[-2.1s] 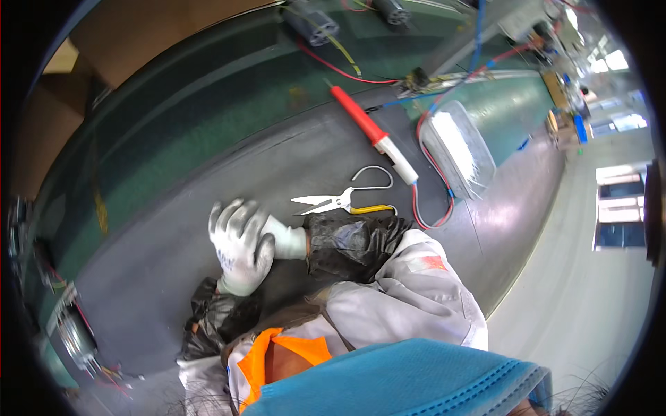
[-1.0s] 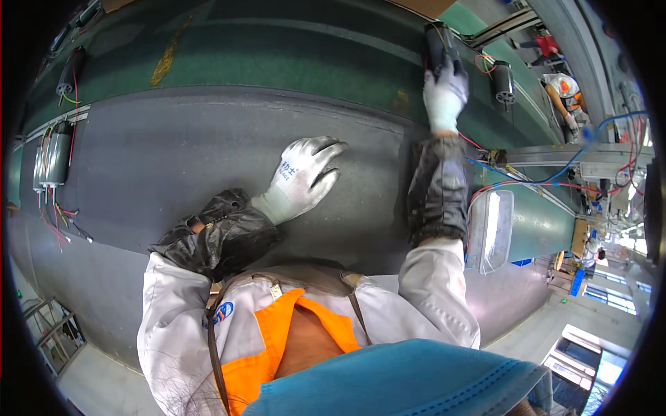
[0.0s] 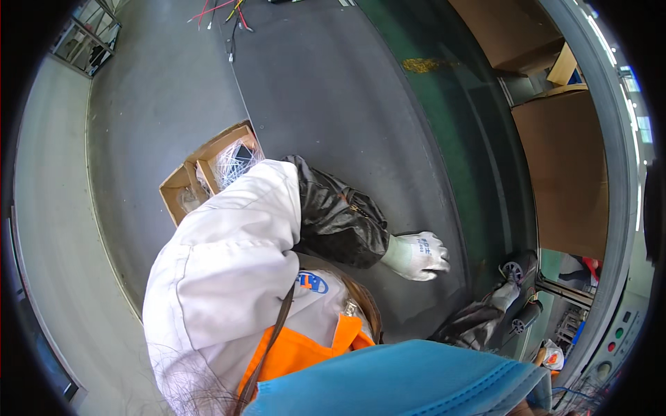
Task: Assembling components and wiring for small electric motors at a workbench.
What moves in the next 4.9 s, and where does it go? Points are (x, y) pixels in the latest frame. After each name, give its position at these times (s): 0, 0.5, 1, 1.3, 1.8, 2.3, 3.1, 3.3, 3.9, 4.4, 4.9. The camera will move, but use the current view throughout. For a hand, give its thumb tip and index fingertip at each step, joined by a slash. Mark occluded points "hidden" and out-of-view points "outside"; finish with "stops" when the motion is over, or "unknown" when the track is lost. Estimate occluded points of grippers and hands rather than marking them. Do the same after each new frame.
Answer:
grey motor with wires: (519, 266) (464, 246) (469, 248) (463, 245) (463, 246) (465, 249) (456, 236) (458, 235) (457, 227) (471, 232) (460, 250)
grey motor with wires: outside outside outside outside (405, 26) (424, 4) stops
grey motor with wires: outside outside outside outside outside outside outside (286, 49) (502, 90) (488, 108) (488, 108)
left hand: (431, 279)/(444, 272) (358, 7)/outside outside (294, 13)/outside (380, 38)/(386, 5) outside (242, 5)/outside (279, 73)/(271, 23) (496, 122)/(492, 92) outside outside
right hand: (509, 276)/(507, 277) (446, 279)/(480, 268) (448, 285)/(473, 272) (443, 284)/(469, 271) (443, 281)/(470, 270) (447, 286)/(478, 272) (437, 280)/(463, 263) (444, 279)/(473, 263) (445, 273)/(473, 258) (452, 281)/(477, 268) (451, 285)/(473, 271)

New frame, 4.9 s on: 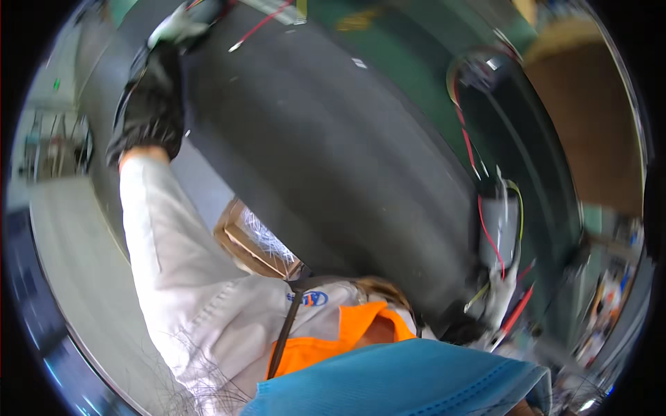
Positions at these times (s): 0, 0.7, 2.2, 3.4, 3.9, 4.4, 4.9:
grey motor with wires: (498, 227) (483, 248) (464, 288) (445, 292) (433, 299) (421, 300) (435, 311)
grey motor with wires: (208, 10) (413, 204) hidden (549, 226) (549, 226) hidden hidden
left hand: (208, 26)/(192, 9) (378, 220)/(384, 155) (470, 278)/(480, 255) (475, 280)/(462, 267) (460, 280)/(446, 268) (440, 281)/(442, 267) (455, 296)/(435, 287)
right hand: (496, 267)/(517, 246) (473, 286)/(499, 268) (447, 331)/(472, 309) (442, 304)/(452, 283) (519, 363)/(515, 367) (510, 355)/(512, 356) (509, 376)/(515, 362)

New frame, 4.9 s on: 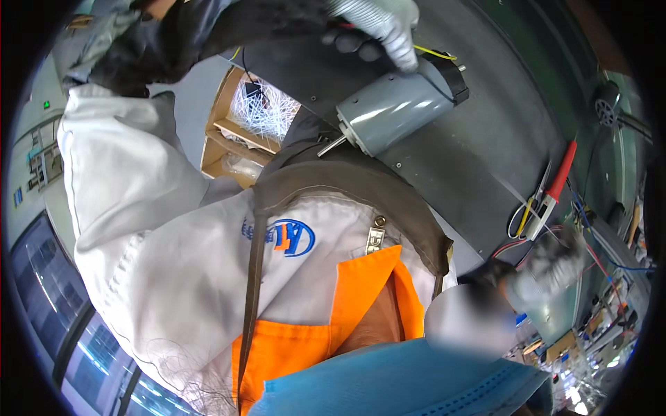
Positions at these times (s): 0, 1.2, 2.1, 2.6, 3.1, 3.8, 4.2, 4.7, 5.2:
grey motor with wires: (401, 106) (397, 123) (415, 141) (410, 145) (396, 143) (410, 129) stops
scissors with yellow handle: (535, 201) (535, 201) (535, 201) (535, 201) (535, 201) (500, 185) (480, 212) (486, 158) (505, 167)
white cable tie: hidden (466, 78) (489, 114) (497, 113) (475, 103) (504, 85) (490, 82) (491, 82) hidden
left hand: (426, 76)/(384, 63) (454, 77)/(452, 62) (459, 103)/(482, 85) (463, 122)/(464, 109) (429, 118)/(459, 109) (502, 105)/(487, 105) (490, 68)/(497, 74) (481, 75)/(490, 78) (258, 110)/(257, 107)
right hand: (563, 263)/(569, 241) (482, 83)/(487, 60) (511, 118)/(507, 114) (541, 110)/(524, 94) (515, 48)/(499, 47) (474, 211)/(505, 198) (463, 235)/(489, 215) (464, 180)/(491, 147) (469, 167)/(472, 157)

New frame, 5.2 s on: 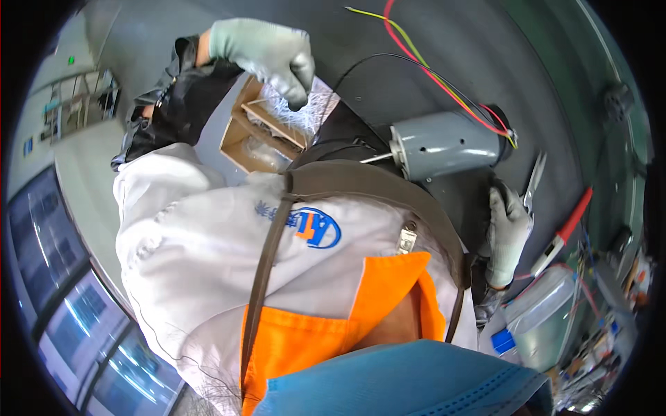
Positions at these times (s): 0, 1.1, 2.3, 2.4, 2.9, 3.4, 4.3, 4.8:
scissors with yellow handle: (529, 198) (532, 213) stops
red and white test probe: (564, 233) (564, 233) (564, 233) (564, 233) (564, 233) (570, 150) (562, 236) (580, 272)
blue test lead with clip: (582, 227) (582, 227) (550, 164) (550, 164) (537, 151) (539, 139) (530, 139) (607, 167)
left hand: (298, 101)/(297, 99) (545, 47)/(542, 41) (573, 138)/(572, 154) (577, 144)/(576, 159) (545, 115)/(551, 129) (546, 96)/(555, 114) (538, 96)/(545, 116) outside
right hand: (494, 191)/(497, 181) (565, 238)/(570, 230) (557, 180)/(581, 166) (555, 178)/(580, 167) (546, 190)/(585, 189) (566, 179)/(580, 157) (546, 250)/(567, 246) (567, 219)/(572, 203)

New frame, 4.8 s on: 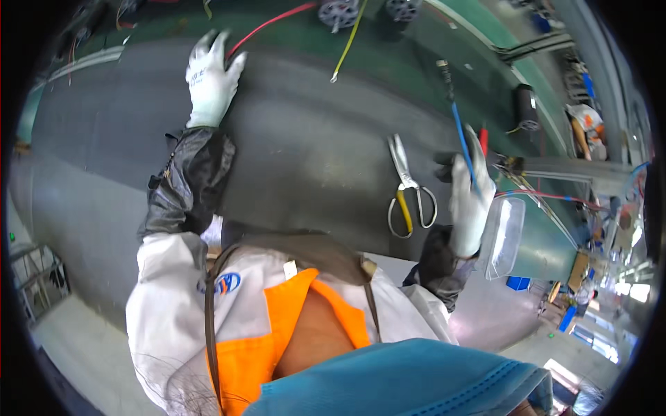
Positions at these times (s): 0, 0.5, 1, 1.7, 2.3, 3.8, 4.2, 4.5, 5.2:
grey motor with wires: (403, 7) outside (387, 22) (312, 146) (285, 141) (315, 192) (319, 195) (313, 197) (313, 203)
scissors with yellow handle: (407, 184) (416, 190) (449, 192) stops
white cable tie: hidden hidden hidden hidden hidden hidden (380, 191) (324, 180) (322, 165)
left hand: (235, 50)/(225, 36) (401, 191)/(416, 176) (366, 159)/(360, 152) (255, 135)/(263, 114) (270, 85)/(283, 125) (315, 176)/(300, 166) (322, 161)/(299, 169) (338, 149)/(304, 172) (328, 146)/(302, 168)
right hand: (436, 159)/(434, 141) (398, 13)/(412, 4) (392, 53)/(395, 27) (340, 155)/(352, 104) (271, 227)/(276, 212) (521, 219)/(518, 216) (408, 164)/(397, 154) (345, 185)/(350, 171) (332, 197)/(328, 181)

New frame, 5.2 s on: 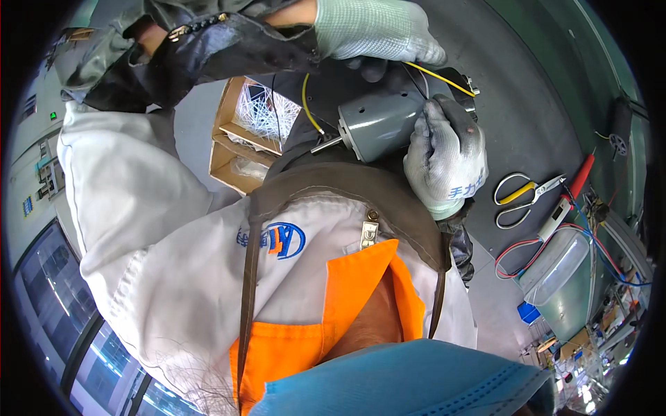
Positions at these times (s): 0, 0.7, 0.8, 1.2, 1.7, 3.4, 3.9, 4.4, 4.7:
grey motor with wires: (395, 121) (404, 125) (403, 125) (401, 125) (403, 125) (400, 142) (404, 141) (410, 135) (410, 135)
scissors with yellow handle: (536, 191) (536, 191) (536, 191) (536, 191) (536, 191) (536, 191) (537, 194) (487, 213) (501, 167)
white cable tie: (425, 81) (492, 100) (491, 100) (490, 102) (483, 101) (477, 148) (525, 113) (495, 95) (497, 87)
left hand: (442, 61)/(398, 73) (461, 88)/(460, 78) (460, 90)/(460, 79) (456, 86)/(457, 75) (463, 88)/(463, 78) (433, 117)/(460, 115) (448, 119)/(473, 86) (518, 78)/(502, 95) (503, 76)/(502, 84)
right hand: (420, 126)/(425, 103) (505, 116)/(513, 90) (504, 116)/(513, 89) (501, 120)/(507, 88) (497, 118)/(497, 84) (514, 137)/(492, 136) (538, 181)/(557, 181) (473, 240)/(504, 219) (482, 192)/(500, 159)

